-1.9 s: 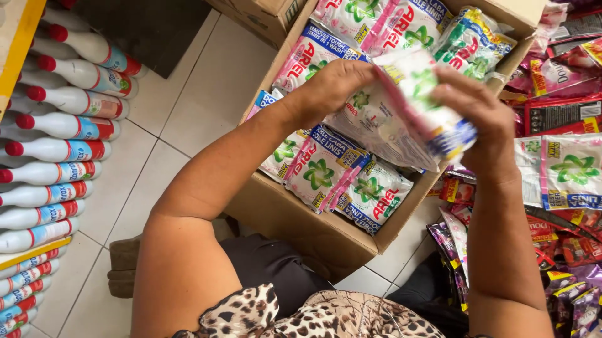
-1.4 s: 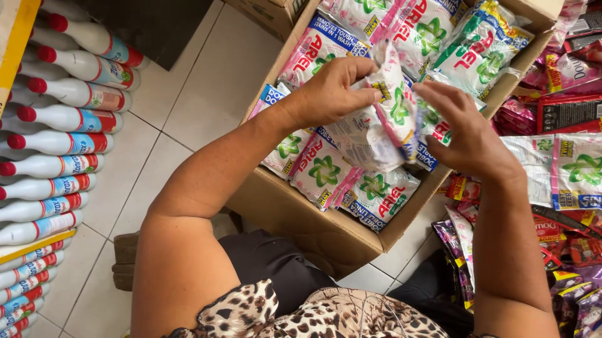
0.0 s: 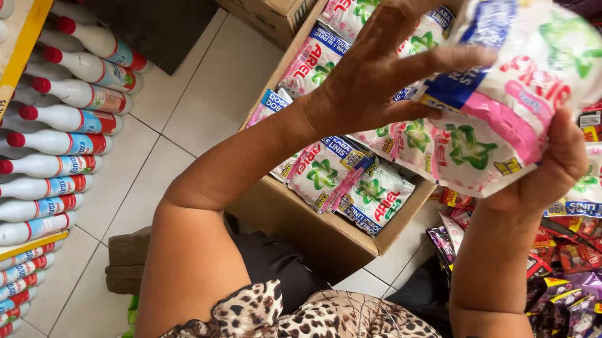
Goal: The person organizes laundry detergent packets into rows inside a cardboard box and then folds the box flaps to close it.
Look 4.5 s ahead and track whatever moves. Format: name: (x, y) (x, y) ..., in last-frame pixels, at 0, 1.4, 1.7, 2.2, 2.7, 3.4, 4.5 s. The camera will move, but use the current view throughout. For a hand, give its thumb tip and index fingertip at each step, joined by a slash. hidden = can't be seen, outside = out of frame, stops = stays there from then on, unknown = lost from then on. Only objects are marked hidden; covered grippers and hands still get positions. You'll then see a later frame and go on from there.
pink and white Ariel sachet strip: (489, 103) (487, 80) (432, 89) (418, 90) (448, 107) (417, 115) (399, 202)
left hand: (449, 117)/(474, 42) (423, 94)/(425, 83) (414, 82)/(423, 72) (426, 69)/(420, 50) (429, 86)/(432, 62) (393, 112)/(413, 103) (376, 213)/(402, 156)
right hand: (565, 119)/(538, 102) (539, 99)/(510, 77) (473, 109)/(439, 85) (387, 141)/(458, 74) (469, 120)/(447, 80) (472, 119)/(446, 97) (409, 208)/(427, 165)

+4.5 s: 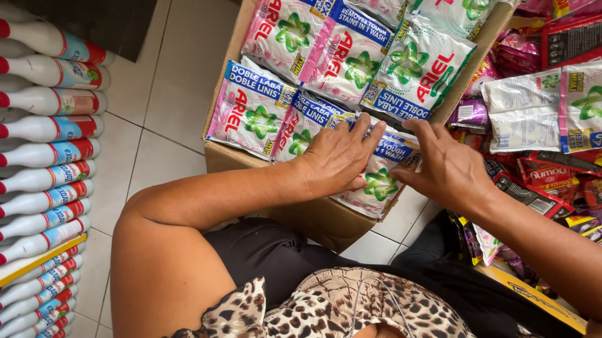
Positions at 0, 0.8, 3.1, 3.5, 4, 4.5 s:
pink and white Ariel sachet strip: (550, 109) (550, 109) (458, 88) (321, 63) (347, 30) (328, 63)
left hand: (360, 188)/(380, 122) (369, 206)/(403, 147) (452, 73)/(431, 55) (323, 36)/(305, 11) outside (326, 35)/outside
right hand: (394, 178)/(409, 126) (380, 190)/(400, 123) (573, 33)/(554, 33) (365, 60)/(358, 35) (406, 4)/outside (370, 65)/(373, 43)

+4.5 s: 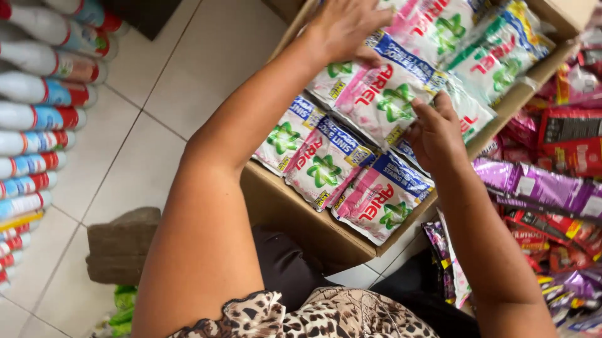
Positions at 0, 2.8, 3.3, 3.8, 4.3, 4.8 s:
pink and white Ariel sachet strip: (372, 89) (373, 64) stops
left hand: (377, 65)/(383, 22) (599, 81)/(601, 65) (597, 97)/(599, 86) outside outside outside

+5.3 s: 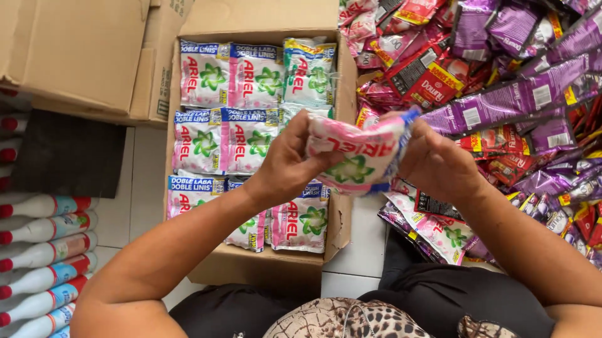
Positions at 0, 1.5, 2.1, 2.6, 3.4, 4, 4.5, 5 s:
pink and white Ariel sachet strip: (357, 152) (246, 138) (244, 78) (236, 76) (218, 66) stops
left hand: (341, 163)/(338, 140) (171, 136)/(181, 133) (188, 67)/(185, 67) (201, 78)/(183, 57) (356, 120)/(353, 118) (418, 89)/(418, 85) (422, 78)/(423, 74) (441, 86)/(440, 79)
right hand: (423, 135)/(382, 123) (282, 135)/(280, 122) (264, 104)/(250, 82) (248, 113)/(241, 99) (525, 3)/outside outside unknown

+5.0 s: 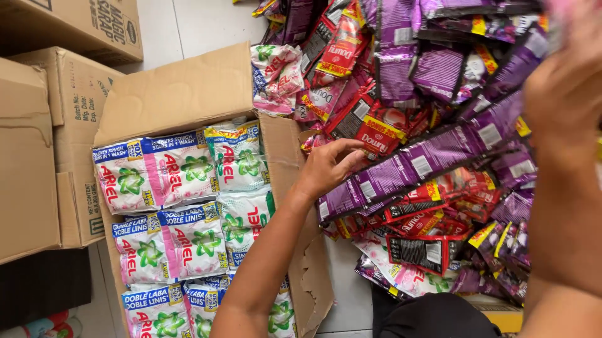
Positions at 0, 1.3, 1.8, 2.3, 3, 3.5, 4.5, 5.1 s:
pink and white Ariel sachet strip: (569, 19) (391, 176) (377, 180) (383, 176) (362, 196) (297, 251) outside outside
left hand: (359, 157)/(358, 147) (318, 227)/(317, 214) (319, 236)/(315, 222) (313, 250)/(307, 231) (287, 253)/(284, 231) (280, 238)/(278, 218) outside/(122, 314) outside/(142, 300)
right hand: (577, 60)/(579, 29) (389, 188)/(405, 165) (382, 168)/(386, 167) (487, 102)/(505, 86) (481, 126)/(484, 122) (341, 233)/(346, 224) outside/(137, 314) (114, 312)/(99, 281)

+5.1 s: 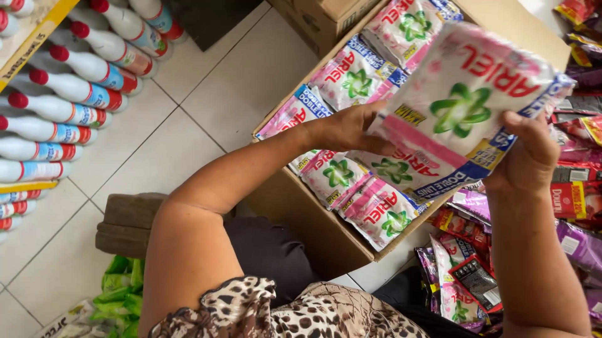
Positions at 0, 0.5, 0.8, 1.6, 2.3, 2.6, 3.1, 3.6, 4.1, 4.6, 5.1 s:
pink and white Ariel sachet strip: (461, 113) (454, 107) (430, 102) (339, 139) (384, 95) (406, 75) (474, 31) (455, 32) (444, 41) (446, 35) (438, 32)
left hand: (390, 152)/(411, 116) (401, 127)/(412, 80) (414, 114)/(412, 67) (298, 106)/(291, 83) (341, 77)/(345, 42) (364, 61)/(369, 28) outside unknown
right hand: (499, 117)/(499, 78) (500, 120)/(502, 86) (444, 136)/(443, 92) (388, 161)/(387, 134) (436, 108)/(450, 91) (459, 87)/(470, 73) (542, 42)/(559, 27) (465, 55)/(513, 21) (457, 64)/(501, 30) (461, 61)/(505, 24) (433, 68)/(480, 34)

